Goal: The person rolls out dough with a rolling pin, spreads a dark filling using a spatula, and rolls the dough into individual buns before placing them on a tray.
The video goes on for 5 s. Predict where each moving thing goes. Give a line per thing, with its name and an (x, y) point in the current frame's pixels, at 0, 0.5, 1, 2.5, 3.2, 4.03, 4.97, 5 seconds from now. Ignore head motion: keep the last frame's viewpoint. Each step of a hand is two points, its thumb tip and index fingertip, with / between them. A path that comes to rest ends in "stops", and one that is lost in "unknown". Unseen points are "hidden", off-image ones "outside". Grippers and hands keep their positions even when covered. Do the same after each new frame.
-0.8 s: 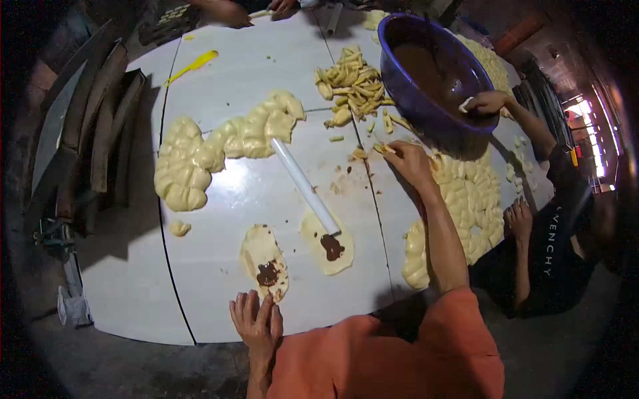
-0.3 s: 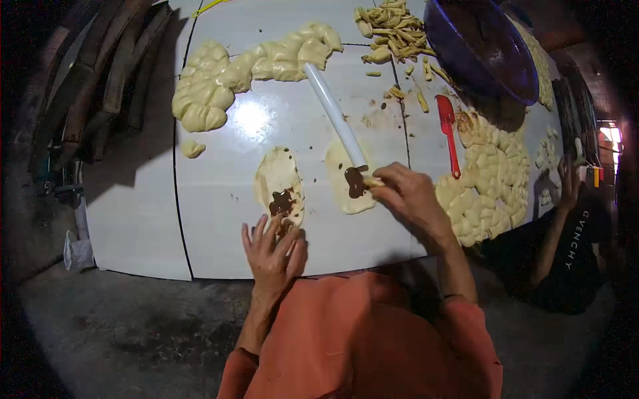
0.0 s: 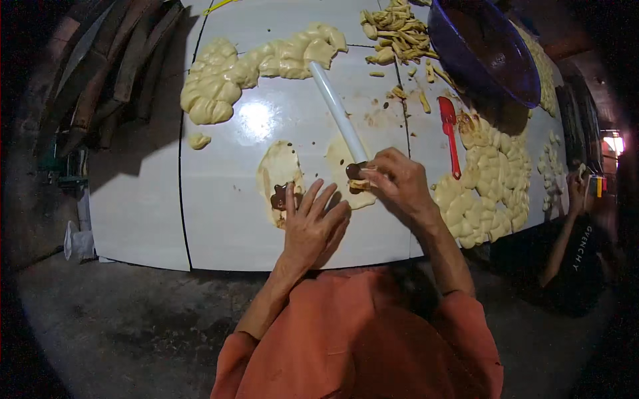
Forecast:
white rolling pin: (338, 113) (375, 106) (400, 121) stops
dough piece with chocolate filling: (351, 172) (351, 172) (354, 173) (352, 162) (351, 154) (348, 141) (351, 144) (356, 147)
left hand: (342, 220)/(342, 206) (347, 213)/(347, 206) (347, 208)/(343, 200) (336, 182)/(337, 171) (338, 174)/(339, 163) (337, 155)/(335, 145) (332, 150)/(334, 142) (334, 157)/(338, 149)
right hand: (364, 176)/(367, 165) (399, 137)/(406, 132) (370, 212)/(372, 190) (371, 171)/(370, 160) (369, 173)/(367, 154) (365, 148)/(361, 128) (363, 148)/(359, 134) (366, 155)/(363, 142)

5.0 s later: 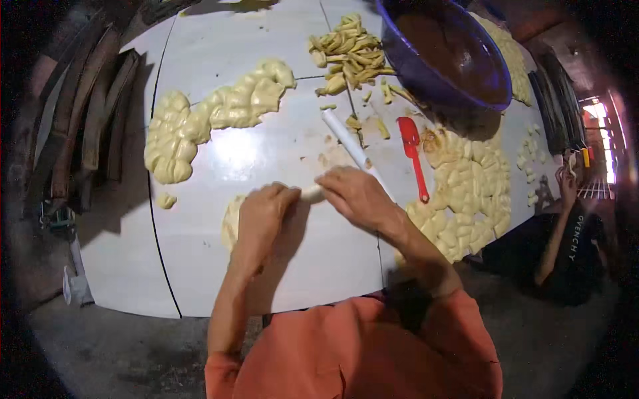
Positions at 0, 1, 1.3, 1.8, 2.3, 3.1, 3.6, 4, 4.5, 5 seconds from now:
dough piece with chocolate filling: (310, 193) (322, 211) stops
banana slice: (327, 107) (327, 107) (330, 105) hidden hidden (248, 251) (271, 241) (259, 251) (247, 259) (246, 261)
left hand: (294, 202)/(296, 194) (222, 286)/(217, 279) (222, 285)/(219, 278) (226, 284)/(222, 277) (224, 283)/(220, 275) (230, 270)/(225, 261) (268, 241)/(266, 236) (258, 249)/(257, 239) (250, 255)/(249, 245) (251, 258)/(254, 246)
right hand: (325, 195)/(320, 182) (349, 113)/(353, 106) (336, 112)/(336, 102) (344, 104)/(348, 100) (341, 103)/(349, 103) (265, 247)/(267, 235) (291, 238)/(293, 221) (279, 245)/(278, 234) (273, 254)/(266, 247) (273, 259)/(267, 250)

